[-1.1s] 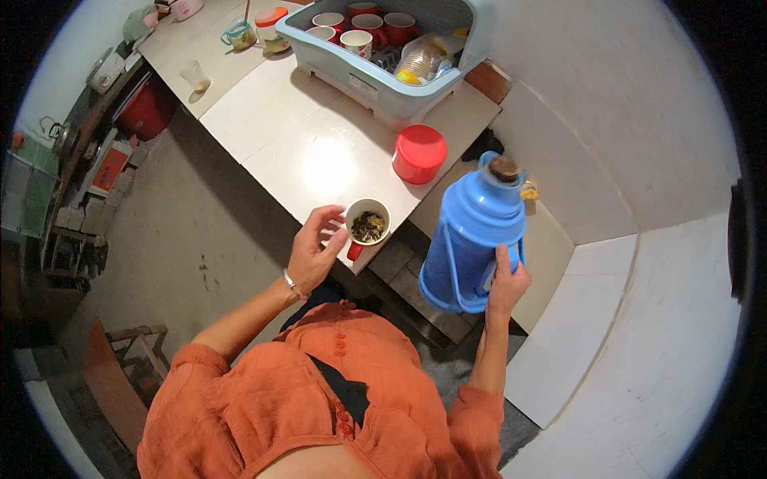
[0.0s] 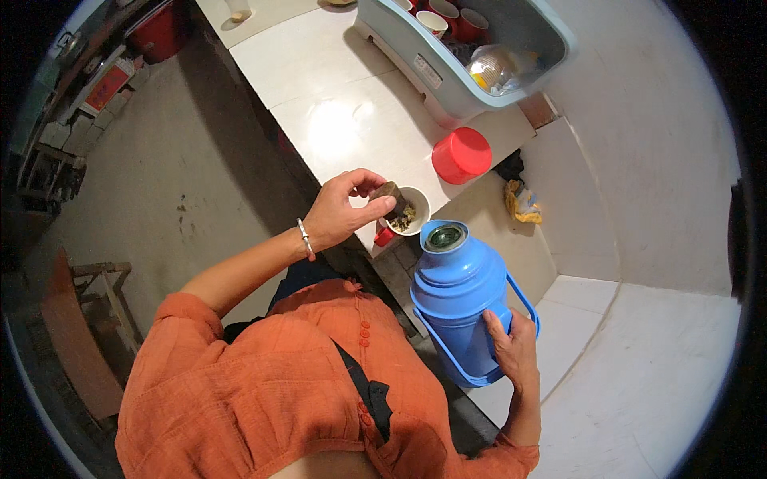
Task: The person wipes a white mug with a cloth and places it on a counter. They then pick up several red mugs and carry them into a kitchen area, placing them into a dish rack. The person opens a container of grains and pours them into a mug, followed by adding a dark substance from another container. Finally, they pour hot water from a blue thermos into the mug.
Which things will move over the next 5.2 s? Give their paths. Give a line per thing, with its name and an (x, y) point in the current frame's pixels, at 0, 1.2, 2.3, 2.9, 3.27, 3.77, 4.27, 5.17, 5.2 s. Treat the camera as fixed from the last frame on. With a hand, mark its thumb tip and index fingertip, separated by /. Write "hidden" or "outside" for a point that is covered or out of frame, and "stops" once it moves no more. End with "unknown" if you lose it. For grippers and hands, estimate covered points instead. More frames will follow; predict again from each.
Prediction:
blue thermos: (464, 302) (477, 303) (477, 300) (477, 306) (477, 305) (474, 301) (459, 296) (475, 270) (479, 268)
brown cork stopper: (388, 199) (359, 235) (359, 245) (362, 246) (363, 247) (365, 247) (420, 223) (498, 239) (509, 237)
left hand: (389, 205)/(385, 190) (371, 247)/(363, 227) (370, 259)/(363, 238) (372, 260)/(365, 239) (372, 263)/(366, 241) (375, 261)/(371, 237) (420, 243)/(426, 206) (442, 255)/(453, 223) (431, 246)/(440, 216)
right hand: (486, 314)/(495, 326) (496, 287)/(524, 303) (497, 282)/(527, 300) (498, 288)/(528, 308) (497, 287)/(526, 307) (498, 287)/(525, 303) (487, 307)/(494, 323) (521, 296)/(507, 312) (525, 294)/(510, 309)

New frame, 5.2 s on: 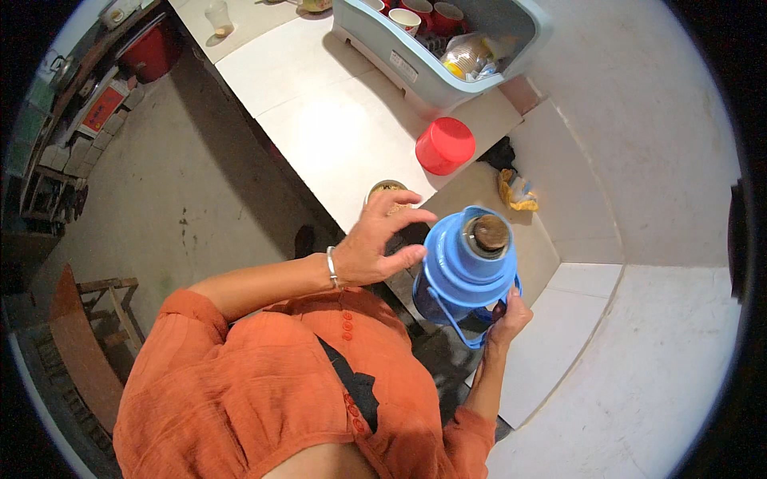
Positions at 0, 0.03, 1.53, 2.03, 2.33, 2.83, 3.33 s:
blue thermos: (465, 266) (468, 263) (500, 190) stops
brown cork stopper: (489, 232) (500, 229) (561, 176) (561, 176) hidden hidden hidden
red mug with white interior: (386, 194) (386, 194) (386, 194) (389, 205) (373, 188) (353, 163) (359, 169)
red plastic thermos cap: (445, 145) (445, 145) (445, 145) (453, 143) (572, 159) (556, 175) (545, 164)
left hand: (423, 251)/(432, 219) (411, 243)/(418, 213) (365, 248)/(368, 239) (370, 229)/(371, 247) (356, 214)/(356, 232) (339, 189)/(344, 204) (317, 204)/(319, 193)
right hand: (515, 290)/(502, 307) (520, 287)/(506, 304) (505, 202)/(527, 199) (440, 154)/(468, 136) (551, 160)/(586, 160) (550, 175)/(579, 176) (431, 187)/(471, 169)

